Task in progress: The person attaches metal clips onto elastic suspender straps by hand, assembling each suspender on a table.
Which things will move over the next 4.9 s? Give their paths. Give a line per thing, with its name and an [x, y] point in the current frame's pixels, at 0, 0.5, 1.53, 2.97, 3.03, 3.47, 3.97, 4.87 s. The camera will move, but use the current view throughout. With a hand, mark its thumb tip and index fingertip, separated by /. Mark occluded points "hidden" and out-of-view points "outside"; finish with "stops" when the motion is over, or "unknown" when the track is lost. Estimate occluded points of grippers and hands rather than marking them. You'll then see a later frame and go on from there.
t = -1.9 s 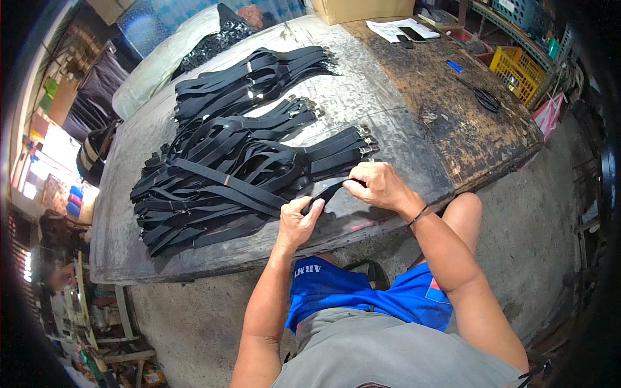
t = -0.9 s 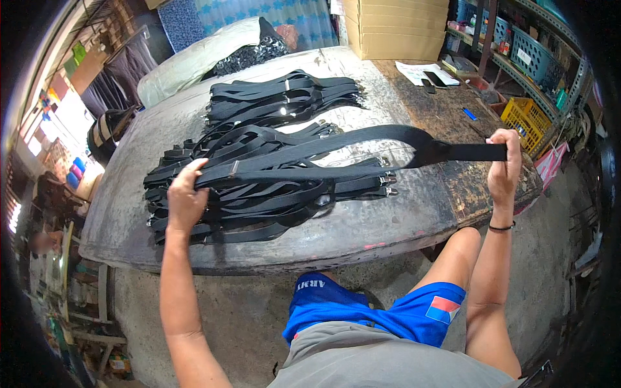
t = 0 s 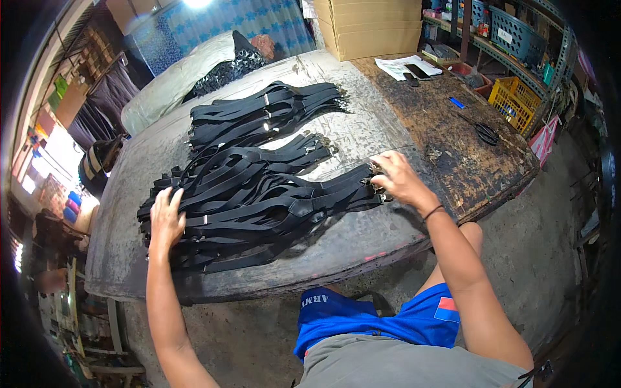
black Y-back suspender with metal clips: hidden [253, 156] [237, 183] [322, 228] [320, 228] [329, 230] stops
small thin pointed tool: hidden [432, 158] hidden hidden hidden hidden [523, 213] [367, 226]
left hand: [180, 215]/[180, 190] [264, 165]/[263, 158] [225, 174]/[223, 182] [366, 235]/[367, 222] [365, 235]/[367, 224] [363, 235]/[364, 231] [359, 231]/[357, 228] [359, 231]/[357, 227]
right hand: [375, 180]/[374, 159] [434, 156]/[431, 156] [490, 197]/[497, 199] [465, 305]/[464, 304] [464, 304]/[463, 303] [485, 296]/[483, 297] [525, 219]/[524, 215] [371, 224]/[372, 220]

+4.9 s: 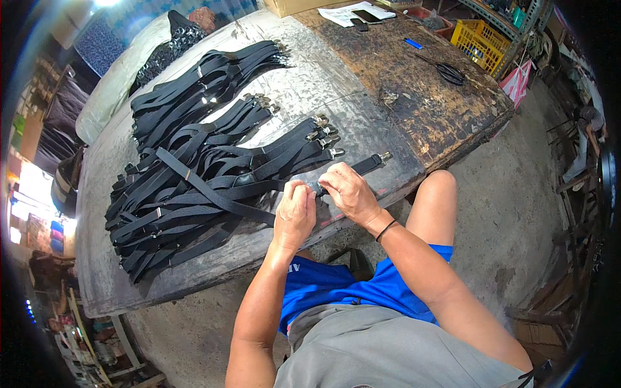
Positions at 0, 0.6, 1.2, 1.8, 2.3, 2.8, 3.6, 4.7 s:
small thin pointed tool: [320, 187] [320, 189] [320, 188] [335, 160] [331, 160] [317, 181] [319, 179] [427, 126]
left hand: [313, 194]/[309, 190] [312, 194]/[309, 190] [311, 193]/[309, 191] [315, 197]/[314, 194] [312, 178]/[309, 177] [305, 183]/[303, 181] [303, 181]/[300, 181] [322, 183]/[317, 174]
right hand: [324, 184]/[324, 180] [325, 186]/[322, 181] [325, 187]/[323, 182] [339, 159]/[337, 160] [335, 158]/[335, 158] [321, 178]/[320, 175] [322, 176]/[322, 172] [435, 126]/[433, 122]

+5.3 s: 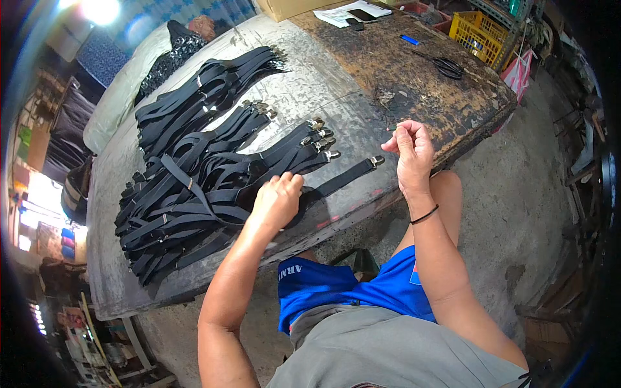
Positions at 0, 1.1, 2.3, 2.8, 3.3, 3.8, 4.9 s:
small thin pointed tool: [392, 130] [317, 200] [323, 175] [320, 178] [324, 173] [318, 184] [313, 190]
left hand: [298, 191]/[300, 186] [309, 204]/[305, 202] [306, 190]/[304, 190] [305, 191]/[301, 191] [312, 188]/[306, 188] [304, 194]/[300, 192] [304, 195]/[300, 193]
right hand: [400, 127]/[397, 127] [321, 199]/[321, 194] [328, 171]/[330, 171] [324, 173]/[326, 171] [329, 169]/[330, 170] [322, 180]/[323, 176] [317, 189]/[316, 184]

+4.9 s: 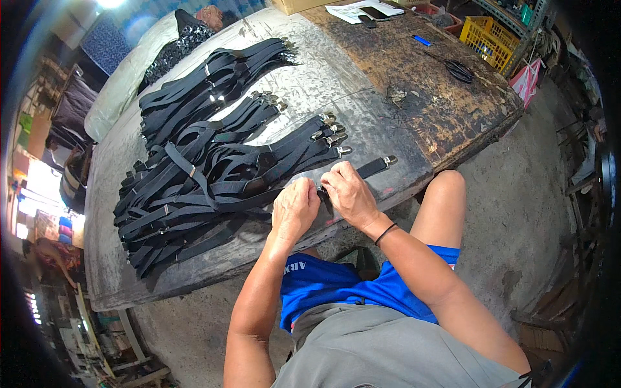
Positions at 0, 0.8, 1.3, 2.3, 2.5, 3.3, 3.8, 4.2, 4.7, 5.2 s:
black Y-back suspender with metal clips: [275, 200] [281, 199] [287, 201] [272, 199] [271, 199] [285, 192] [285, 192] [291, 191] [293, 196] [297, 186]
small thin pointed tool: [322, 185] [406, 133] [436, 130] [379, 143] [377, 144] [411, 133] [434, 131] [451, 131] [424, 130] [410, 131]
left hand: [312, 190]/[309, 188] [321, 195]/[320, 190] [360, 127]/[358, 119] [316, 202]/[307, 183] [315, 201]/[306, 183] [345, 222]/[344, 212] [352, 177]/[350, 176] [368, 161]/[358, 135] [361, 176]/[353, 172] [376, 191]/[378, 168]
right hand: [326, 185]/[325, 180] [414, 133]/[411, 134] [442, 130]/[439, 130] [387, 140]/[384, 141] [383, 141]/[382, 142] [419, 133]/[416, 133] [442, 133]/[438, 132] [458, 134]/[454, 131] [432, 132]/[426, 132] [416, 132]/[412, 132]

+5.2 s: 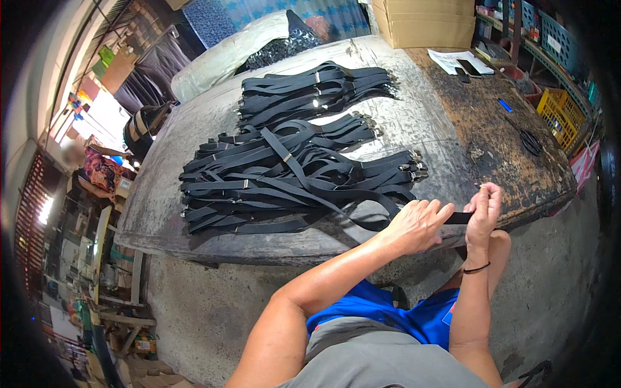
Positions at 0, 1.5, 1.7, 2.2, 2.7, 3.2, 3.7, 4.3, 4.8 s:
black Y-back suspender with metal clips: [374, 206] [338, 180] [335, 180] [340, 182] stops
black Y-back suspender with metal clips: hidden hidden hidden [304, 128] [308, 124] [253, 156] [379, 207] [365, 206] [369, 208]
small thin pointed tool: [479, 186] hidden hidden [418, 167] [489, 163] [538, 169] [568, 262] hidden hidden
left hand: [439, 230]/[447, 210] [183, 192]/[188, 165] [225, 200]/[226, 166] [322, 143]/[320, 137] [313, 135]/[312, 127] [242, 156]/[258, 136] [423, 221]/[419, 201] [394, 217]/[393, 213] [403, 223]/[405, 210]
right hand: [484, 188]/[480, 187] [437, 129]/[440, 130] [431, 149]/[432, 151] [421, 169]/[418, 172] [494, 163]/[490, 165] [542, 174]/[542, 170] [565, 265]/[567, 260] [500, 306]/[503, 303] [541, 283]/[539, 281]

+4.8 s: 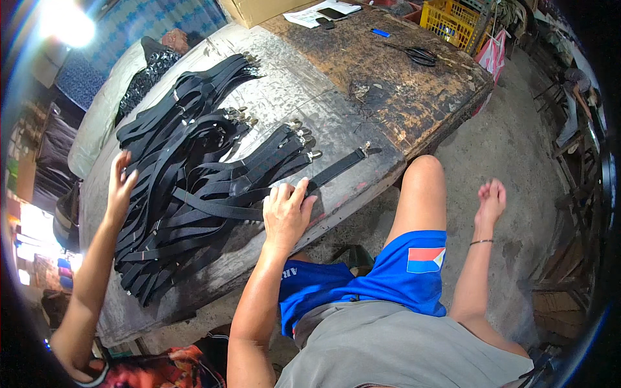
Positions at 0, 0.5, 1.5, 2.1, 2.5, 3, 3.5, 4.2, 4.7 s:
black Y-back suspender with metal clips: [265, 204] [268, 201] [265, 204] [264, 203] [266, 198] [264, 200] [262, 202] [264, 206] [281, 194]
small thin pointed tool: hidden [332, 138] [307, 186] [315, 163] [314, 159] [303, 178] [301, 182] [358, 126] [431, 114]
right hand: [494, 181]/[492, 180] [340, 135]/[337, 133] [313, 190]/[312, 185] [319, 164]/[320, 162] [318, 161]/[321, 159] [307, 177]/[308, 174] [306, 181]/[305, 176] [364, 123]/[362, 123] [438, 116]/[438, 114]

